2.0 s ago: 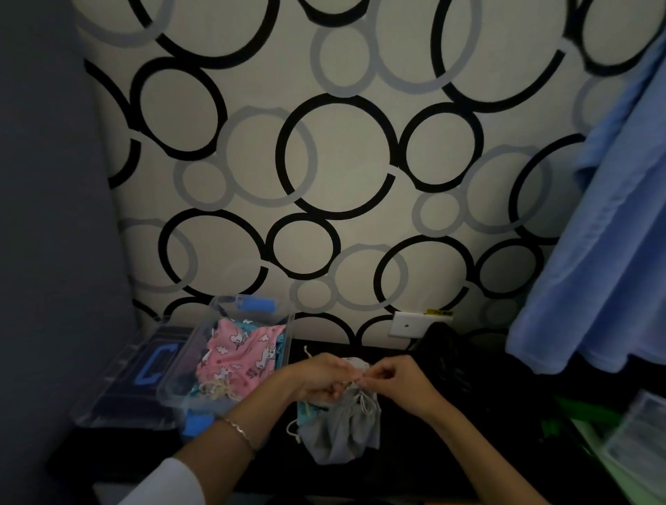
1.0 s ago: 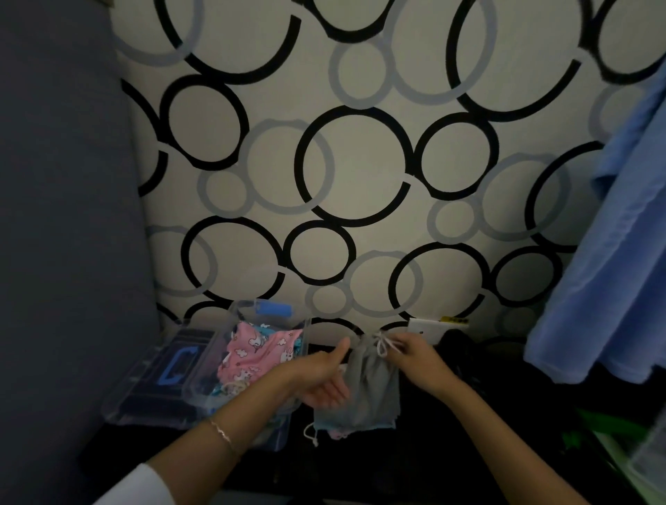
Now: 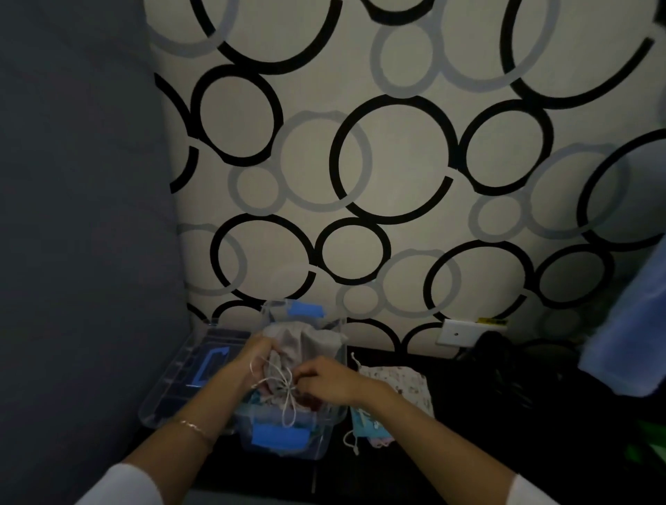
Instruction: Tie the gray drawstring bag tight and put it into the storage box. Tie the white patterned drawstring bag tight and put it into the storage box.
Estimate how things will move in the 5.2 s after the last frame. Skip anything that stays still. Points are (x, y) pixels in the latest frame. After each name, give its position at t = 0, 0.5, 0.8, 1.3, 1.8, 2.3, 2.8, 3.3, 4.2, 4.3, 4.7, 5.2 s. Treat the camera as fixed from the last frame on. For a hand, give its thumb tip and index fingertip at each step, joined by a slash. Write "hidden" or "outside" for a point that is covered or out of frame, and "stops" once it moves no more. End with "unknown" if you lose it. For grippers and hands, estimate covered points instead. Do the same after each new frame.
gray drawstring bag: (297, 352) (284, 346) (279, 345) (289, 354) (295, 373) stops
white patterned drawstring bag: (402, 387) (402, 387) (402, 387) (402, 387) (407, 395) (445, 366) (424, 395) (429, 430) (411, 443) (410, 441) (413, 438) (411, 431)
left hand: (276, 354)/(283, 352) (310, 392)/(311, 376) (306, 403)/(309, 367) (313, 405)/(310, 394) (360, 348)/(369, 345) (410, 366)/(414, 321) (412, 369)/(400, 375) (398, 358)/(393, 382) (413, 359)/(416, 367) (414, 364)/(415, 373) (422, 376)/(411, 387) (424, 373)/(423, 390)
right hand: (298, 386)/(299, 398) (312, 358)/(309, 335) (303, 376)/(290, 337) (318, 344)/(312, 326) (358, 418)/(364, 406) (451, 348)/(452, 356) (474, 375)/(471, 386) (477, 362)/(473, 363) (413, 375)/(412, 396) (412, 374)/(411, 393) (417, 381)/(417, 363) (415, 385)/(418, 390)

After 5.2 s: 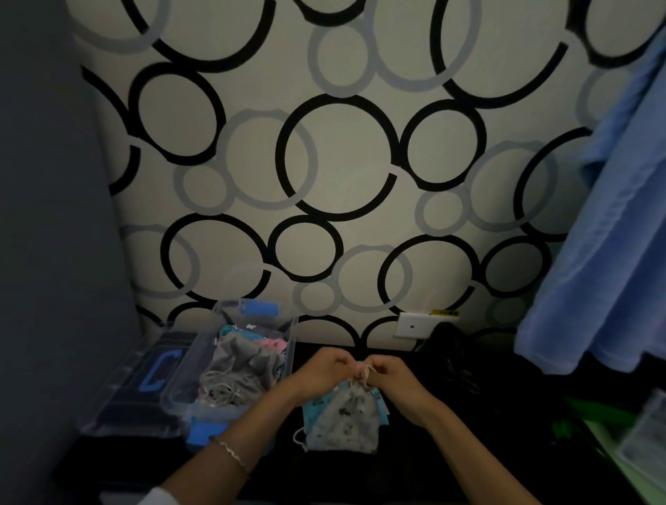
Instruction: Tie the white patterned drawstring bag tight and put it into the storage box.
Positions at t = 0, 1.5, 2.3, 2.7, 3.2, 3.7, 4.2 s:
white patterned drawstring bag: (346, 420) (345, 430) (353, 420) (351, 430) (350, 429) (356, 431) (363, 431)
left hand: (364, 364)/(362, 379) (358, 353)/(347, 346) (335, 370)/(329, 382) (374, 385)/(375, 386) (372, 385)/(366, 384) (369, 381)/(368, 386) (369, 381)/(363, 390)
right hand: (356, 376)/(357, 381) (352, 374)/(352, 396) (371, 368)/(367, 382) (368, 372)/(360, 384) (365, 370)/(359, 380) (365, 371)/(362, 378) (363, 384)/(363, 386)

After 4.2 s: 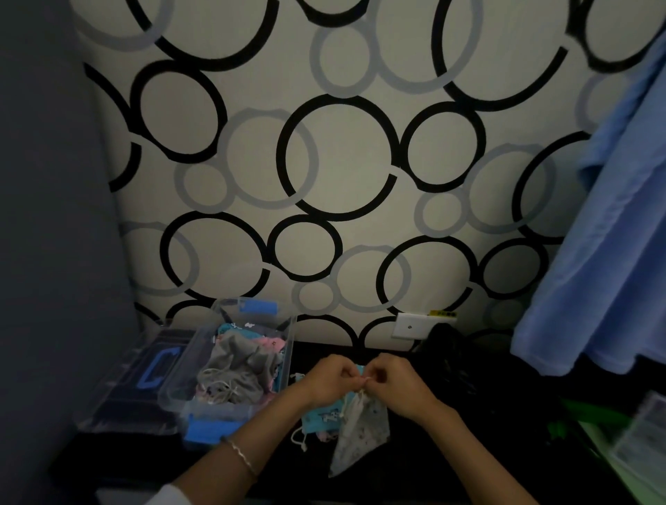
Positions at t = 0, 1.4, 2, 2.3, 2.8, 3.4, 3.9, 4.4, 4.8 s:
white patterned drawstring bag: (360, 430) (347, 420) (349, 414) (348, 418) (342, 425) (344, 425) (344, 430) stops
left hand: (366, 381)/(361, 389) (354, 366)/(356, 377) (352, 369)/(350, 367) (356, 374)/(355, 372) (359, 380)/(360, 378) (362, 379)/(365, 374) (379, 385)/(362, 361) (360, 387)/(347, 391) (360, 387)/(352, 393)
right hand: (361, 383)/(361, 385) (355, 371)/(352, 371) (373, 368)/(376, 376) (368, 382)/(371, 386) (357, 392)/(373, 401) (357, 388)/(352, 387) (353, 399)/(353, 390) (355, 394)/(354, 391) (356, 386)/(360, 398)

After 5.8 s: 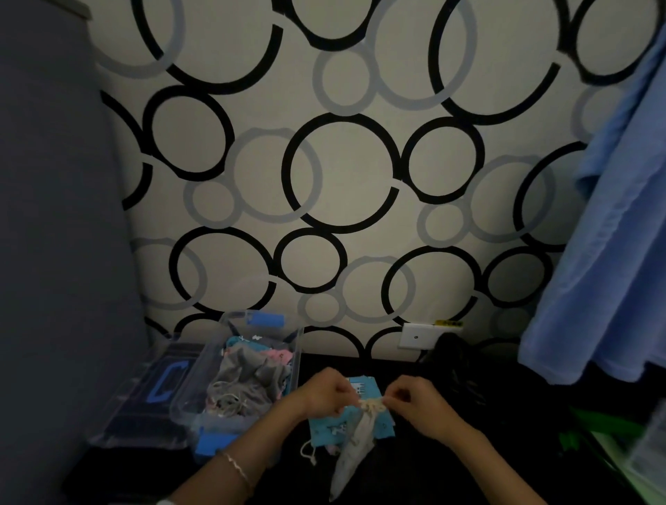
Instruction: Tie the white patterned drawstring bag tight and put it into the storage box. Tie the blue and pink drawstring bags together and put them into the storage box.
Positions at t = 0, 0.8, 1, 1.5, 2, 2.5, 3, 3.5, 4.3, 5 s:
white patterned drawstring bag: (355, 448) (260, 336) (247, 354) (239, 365) (249, 376) stops
blue unicorn-print drawstring bag: (338, 421) (338, 421) (338, 421) (338, 421) (346, 401) (374, 406) (380, 391) (382, 425) (379, 446) (385, 447)
left hand: (359, 397)/(357, 405) (261, 329)/(275, 335) (238, 365)/(244, 360) (241, 391)/(244, 380) (304, 360)/(311, 354) (351, 398)/(349, 387) (352, 357)/(347, 358) (331, 368)/(330, 375) (378, 364)/(382, 365) (380, 393)/(374, 410)
right hand: (383, 402)/(384, 404) (256, 360)/(251, 350) (247, 394)/(242, 392) (261, 405)/(252, 362) (314, 448)/(328, 430) (378, 392)/(374, 400) (421, 365)/(409, 358) (442, 387)/(441, 394) (365, 396)/(361, 411) (377, 385)/(381, 378)

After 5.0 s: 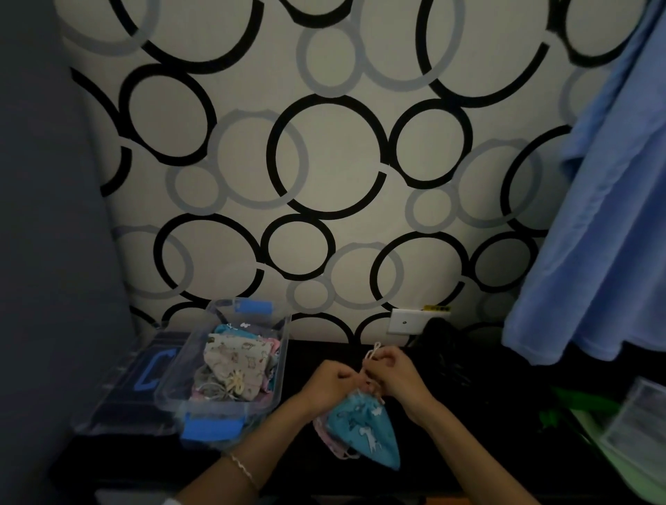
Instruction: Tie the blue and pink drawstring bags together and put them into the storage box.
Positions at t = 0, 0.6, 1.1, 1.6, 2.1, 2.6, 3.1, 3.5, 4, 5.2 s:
blue unicorn-print drawstring bag: (364, 427) (360, 412) (360, 415) (353, 402) (356, 402) (357, 413) (354, 420) (345, 425) (350, 431) (345, 415)
left hand: (365, 376)/(360, 393) (364, 370)/(355, 385) (358, 360)/(356, 372) (355, 363)/(361, 372) (358, 361)/(356, 370) (336, 365)/(336, 370) (360, 362)/(366, 369) (346, 362)/(356, 367) (361, 377)/(360, 384) (357, 372)/(356, 379)
right hand: (362, 369)/(367, 362) (367, 373)/(361, 370) (358, 378)/(361, 360) (356, 365)/(348, 356) (363, 360)/(357, 361) (380, 360)/(373, 363) (352, 375)/(360, 393) (360, 372)/(357, 385) (358, 383)/(360, 377) (356, 380)/(358, 384)

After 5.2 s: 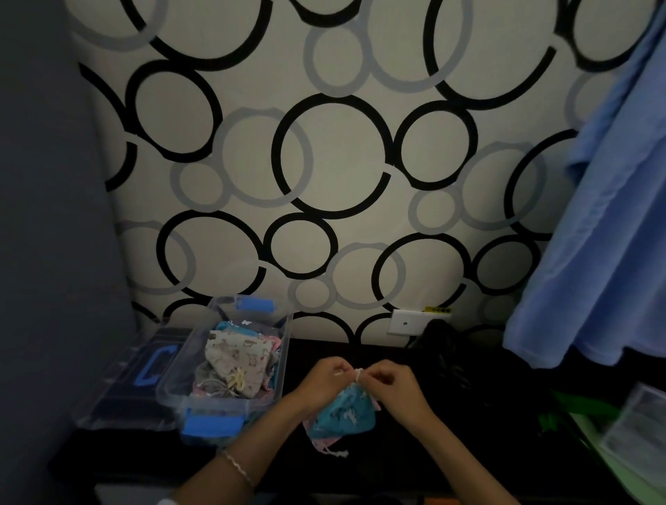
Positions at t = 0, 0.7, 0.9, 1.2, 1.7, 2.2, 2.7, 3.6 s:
blue unicorn-print drawstring bag: (346, 414) (348, 427) (350, 428) (353, 433) stops
left hand: (358, 372)/(357, 378) (341, 370)/(343, 381) (349, 374)/(351, 383) (357, 384)/(359, 383) (368, 383)/(341, 356) (361, 386)/(356, 391) (355, 391)/(357, 392) (362, 388)/(365, 392)
right hand: (357, 379)/(358, 383) (361, 370)/(366, 395) (353, 385)/(362, 394) (360, 389)/(363, 386) (361, 400)/(372, 388) (357, 390)/(352, 384) (358, 391)/(361, 382) (364, 393)/(363, 390)

